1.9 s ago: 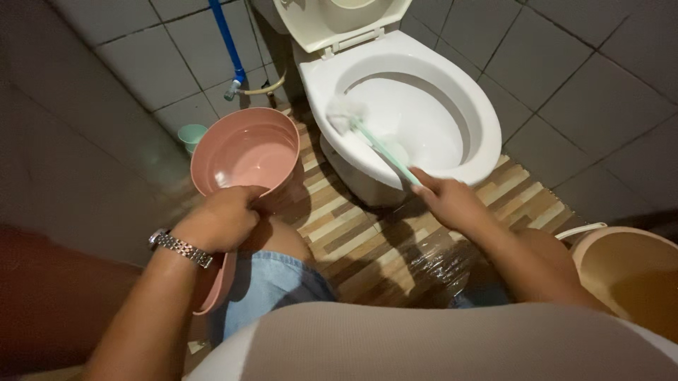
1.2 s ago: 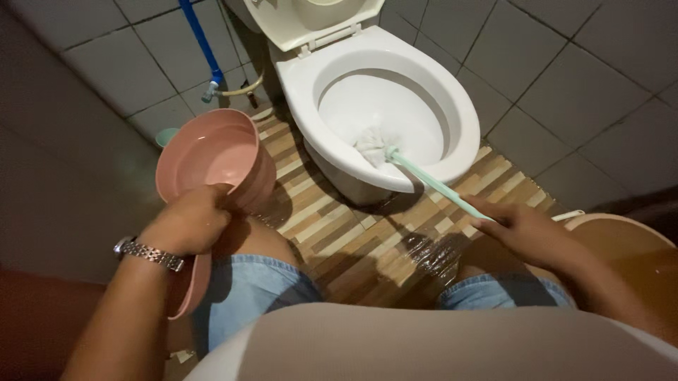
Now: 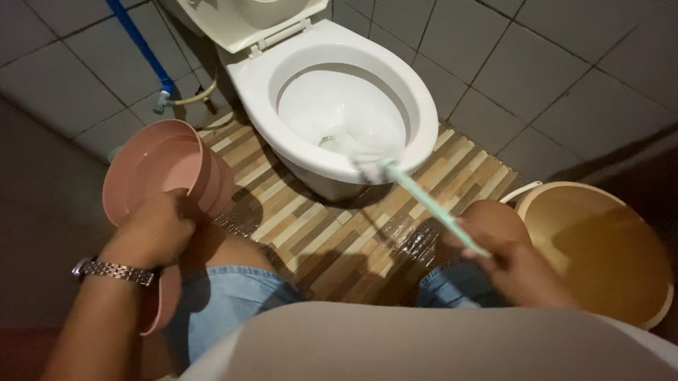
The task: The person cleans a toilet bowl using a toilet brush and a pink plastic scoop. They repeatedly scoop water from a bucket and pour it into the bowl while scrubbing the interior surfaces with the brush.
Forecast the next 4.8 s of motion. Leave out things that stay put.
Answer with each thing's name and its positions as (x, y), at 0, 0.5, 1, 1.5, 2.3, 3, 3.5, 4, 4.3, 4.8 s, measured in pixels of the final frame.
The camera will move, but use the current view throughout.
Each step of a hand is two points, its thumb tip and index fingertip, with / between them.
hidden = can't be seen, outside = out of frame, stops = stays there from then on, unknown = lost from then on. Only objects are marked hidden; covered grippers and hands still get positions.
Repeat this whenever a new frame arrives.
mint green toilet brush: (416, 190) (414, 187) (423, 182) (451, 175) (416, 188) (473, 152) (470, 118) (481, 151) (456, 109) (477, 161)
right hand: (481, 259)/(476, 243) (467, 252)/(463, 228) (477, 244)/(473, 232) (504, 229)/(503, 223) (471, 238)/(463, 215) (529, 215)/(523, 195) (499, 165)/(503, 150) (519, 201)/(521, 197) (477, 152)/(480, 157) (519, 212)/(522, 222)

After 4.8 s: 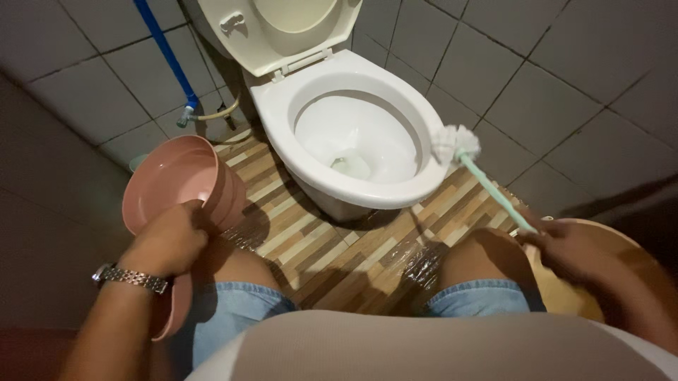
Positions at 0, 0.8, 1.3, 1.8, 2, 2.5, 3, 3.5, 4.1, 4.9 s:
pink plastic scoop: (181, 194) (182, 189) (226, 194) (286, 148) (287, 140) stops
mint green toilet brush: (483, 180) (482, 175) (455, 139) (420, 166) (423, 164) (430, 190) (450, 151) (453, 156) (450, 172) (449, 175)
left hand: (197, 234)/(203, 213) (198, 229)/(206, 215) (229, 234)/(242, 207) (285, 197)/(296, 176) (294, 186)/(307, 171) (292, 192)/(298, 178) (296, 185)/(310, 180) (298, 187)/(310, 181) (295, 184)/(307, 178) (293, 184)/(296, 179)
right hand: (525, 232)/(528, 242) (508, 227)/(510, 235) (468, 192)/(473, 180) (439, 216)/(440, 193) (451, 219)/(452, 197) (466, 257)/(465, 235) (472, 210)/(473, 187) (474, 207)/(472, 187) (470, 229)/(473, 212) (472, 233)/(474, 209)

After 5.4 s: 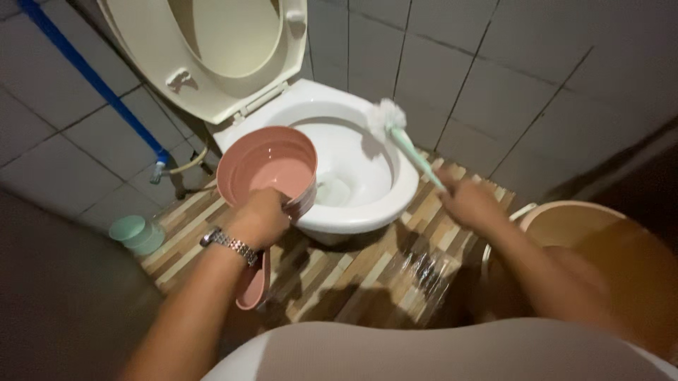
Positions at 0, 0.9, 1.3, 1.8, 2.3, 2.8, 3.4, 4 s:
pink plastic scoop: (267, 178) (261, 180) (263, 182) (263, 183) (271, 178) (273, 182) (295, 147) (297, 96)
mint green toilet brush: (410, 150) (420, 175) (409, 144) (418, 179) (411, 164) (414, 153) (376, 106) (358, 130)
left hand: (283, 219)/(288, 209) (283, 222)/(283, 212) (278, 222)/(284, 213) (280, 222)/(284, 213) (285, 220)/(256, 191) (288, 215)/(200, 174) (304, 173)/(303, 182) (317, 130)/(268, 124)
right hand: (438, 192)/(437, 171) (454, 226)/(452, 204) (434, 182)/(434, 163) (448, 229)/(445, 202) (438, 211)/(440, 190) (442, 200)/(444, 184) (388, 153)/(391, 159) (348, 120)/(342, 122)

